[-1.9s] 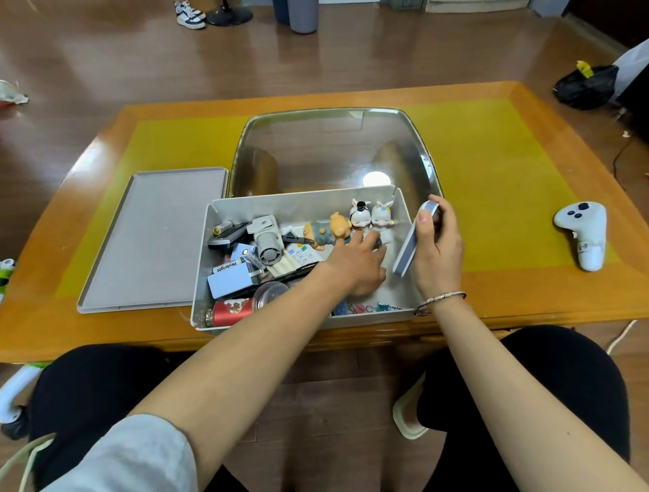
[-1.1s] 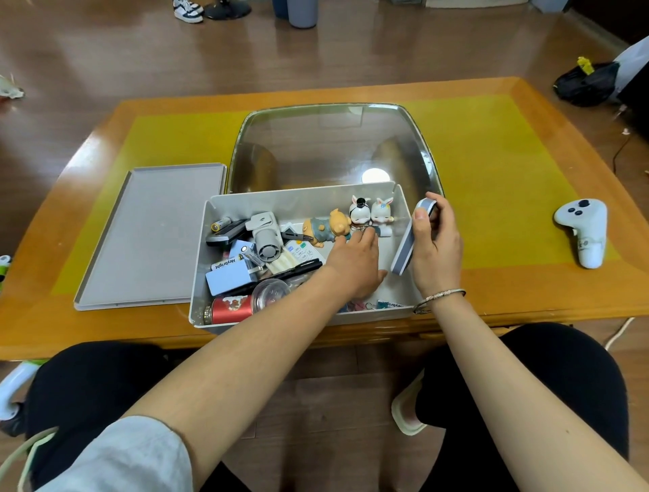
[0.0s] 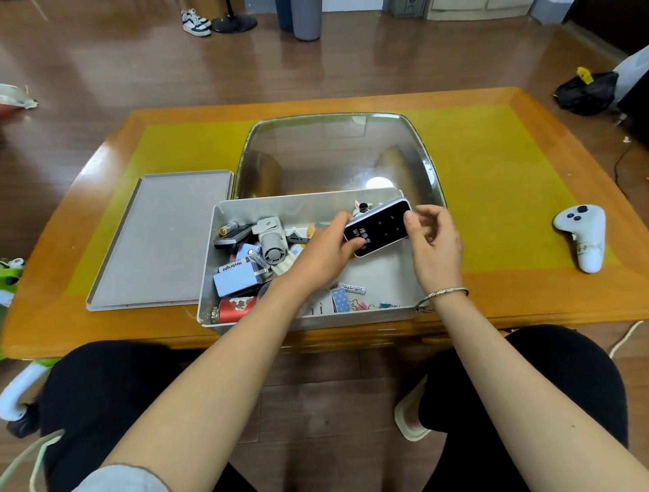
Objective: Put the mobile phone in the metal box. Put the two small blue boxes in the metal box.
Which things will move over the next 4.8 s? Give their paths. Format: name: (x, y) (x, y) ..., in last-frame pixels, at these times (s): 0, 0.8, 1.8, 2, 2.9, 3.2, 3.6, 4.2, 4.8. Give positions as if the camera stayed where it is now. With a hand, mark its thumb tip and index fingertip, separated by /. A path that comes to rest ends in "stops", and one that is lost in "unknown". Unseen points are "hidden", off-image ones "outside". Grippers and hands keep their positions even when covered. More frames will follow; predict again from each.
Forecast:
black-screened mobile phone: (378, 227) (371, 240) (364, 263) (369, 260) (367, 251) (366, 252) (355, 256) stops
left hand: (361, 238)/(355, 228) (351, 268)/(341, 264) (373, 299)/(359, 274) (371, 300)/(355, 265) (365, 297)/(365, 259) (361, 287)/(362, 258) (295, 254)/(300, 239) (227, 263)/(216, 228) (221, 282)/(216, 231)
right hand: (406, 214)/(413, 208) (379, 260)/(378, 226) (384, 290)/(371, 268) (389, 298)/(370, 265) (383, 287)/(367, 254) (385, 291)/(378, 267) (382, 297)/(380, 286) (356, 293)/(361, 285) (336, 312)/(346, 285)

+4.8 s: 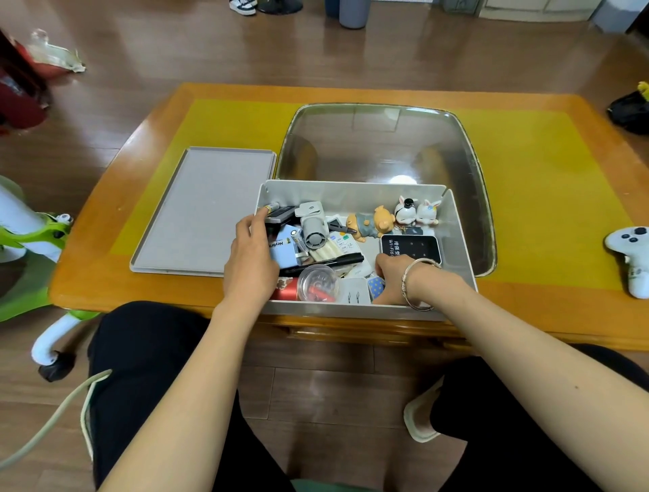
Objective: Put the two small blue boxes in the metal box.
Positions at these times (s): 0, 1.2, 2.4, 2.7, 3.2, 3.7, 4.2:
small light blue charger box: (285, 253) (280, 252) (288, 251) (287, 233) (374, 215) (444, 242) (426, 252)
left hand: (261, 259)/(263, 208) (295, 268)/(287, 235) (295, 260)/(300, 238) (295, 242)/(289, 208) (358, 222)/(365, 194) (407, 253)/(398, 203) (412, 265)/(407, 236)
right hand: (371, 303)/(382, 278) (328, 226)/(329, 193) (374, 295)/(372, 279) (378, 283)/(373, 274) (390, 254)/(384, 211) (418, 254)/(431, 228) (413, 265)/(416, 222)

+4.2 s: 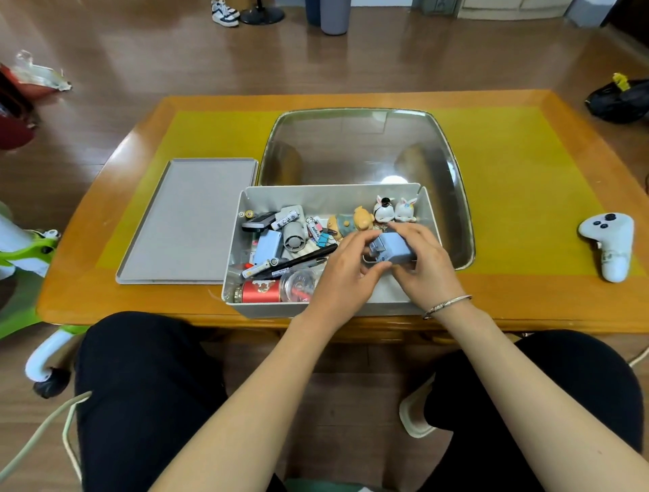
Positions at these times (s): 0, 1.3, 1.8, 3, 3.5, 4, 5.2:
small light blue charger box: (390, 248) (387, 240) (390, 247) (390, 265) (396, 282) (404, 288) (421, 282)
left hand: (388, 262)/(381, 234) (375, 246)/(365, 224) (387, 263)/(375, 231) (395, 291)/(389, 244) (388, 296)/(397, 264) (428, 306)/(409, 276) (416, 306)/(423, 276)
right hand: (391, 262)/(391, 220) (389, 252)/(396, 222) (396, 241)/(403, 223) (431, 233)/(430, 219) (430, 250)/(434, 229) (439, 241)/(439, 229) (440, 241)/(439, 227)

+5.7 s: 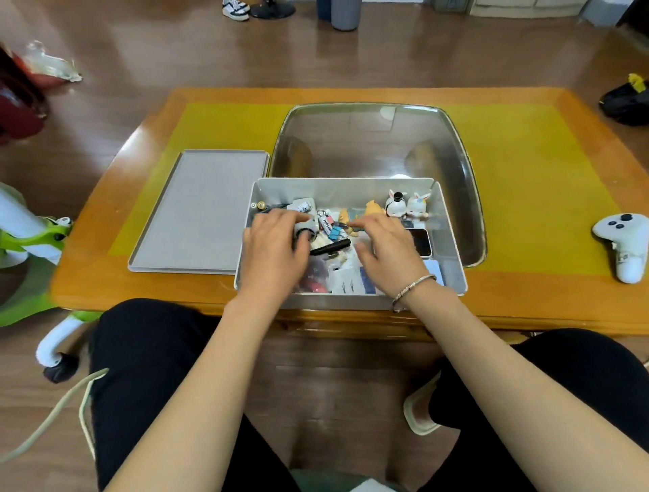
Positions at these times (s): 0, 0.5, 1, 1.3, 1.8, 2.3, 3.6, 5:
small light blue charger box: (280, 235) (282, 231) (286, 231) (265, 211) (330, 217) (344, 234) (360, 236) (350, 231)
left hand: (304, 232)/(304, 216) (285, 236)/(273, 221) (288, 235)/(263, 210) (271, 220)/(248, 191) (323, 240)/(309, 212) (346, 251)/(332, 226) (354, 248)/(329, 211) (346, 246)/(332, 223)
right hand: (358, 238)/(349, 220) (311, 238)/(307, 236) (311, 238)/(309, 240) (312, 236)/(308, 242) (341, 243)/(354, 196) (345, 246)/(357, 208) (361, 230)/(362, 228) (359, 237)/(363, 208)

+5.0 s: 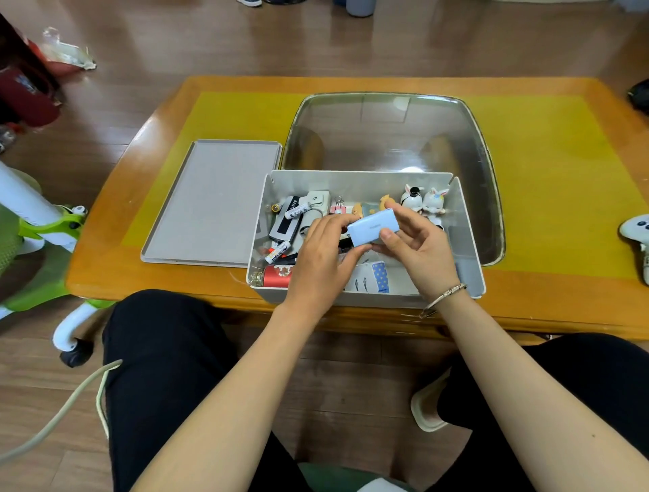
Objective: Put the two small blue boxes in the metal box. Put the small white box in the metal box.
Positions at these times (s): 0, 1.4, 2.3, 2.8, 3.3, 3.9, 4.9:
small light blue charger box: (372, 227) (424, 275) (428, 274) (429, 274) (428, 272) hidden hidden
left hand: (366, 243)/(353, 219) (420, 285)/(410, 260) (428, 294)/(427, 280) (434, 293)/(432, 278) (435, 295)/(431, 280) (370, 271)/(365, 262) (267, 250)/(270, 207)
right hand: (381, 234)/(386, 204) (457, 256)/(443, 246) (458, 263)/(447, 257) (452, 264)/(448, 258) (456, 265)/(448, 258) (386, 249)/(378, 226) (356, 276)/(372, 278)

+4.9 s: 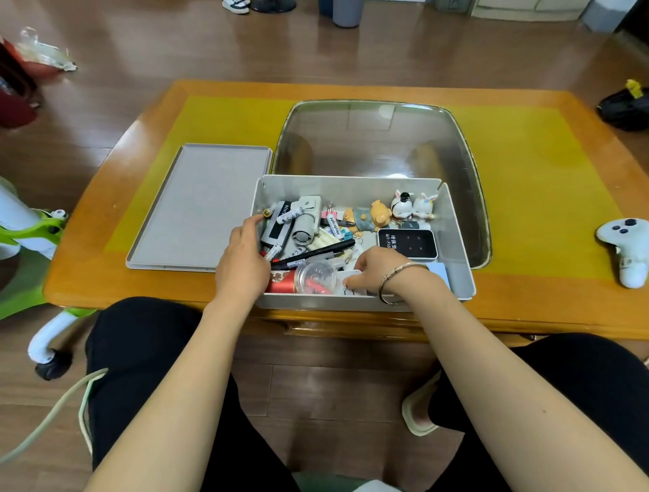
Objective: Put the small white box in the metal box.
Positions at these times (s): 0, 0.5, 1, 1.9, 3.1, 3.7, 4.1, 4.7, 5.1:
small white charger box: (350, 282) (350, 283) (337, 273) (385, 237) (365, 245) (372, 254) (373, 253) (374, 248) (389, 251)
clear round plastic container: (316, 279) (316, 279) (310, 271) hidden hidden (381, 280) (381, 280) hidden hidden
left hand: (256, 256)/(258, 212) (253, 257)/(257, 213) (254, 255)/(259, 213) (394, 265)/(374, 212) (374, 255)/(366, 227) (374, 262)/(378, 233) (372, 265)/(363, 238) (369, 245)/(366, 245) (374, 273)/(384, 221)
right hand: (346, 281)/(361, 283) (340, 280)/(361, 287) (328, 276)/(343, 266) (396, 232)/(391, 217) (385, 250)/(375, 225) (380, 265)/(379, 238) (382, 267)/(381, 238) (369, 273)/(379, 230) (386, 272)/(390, 233)

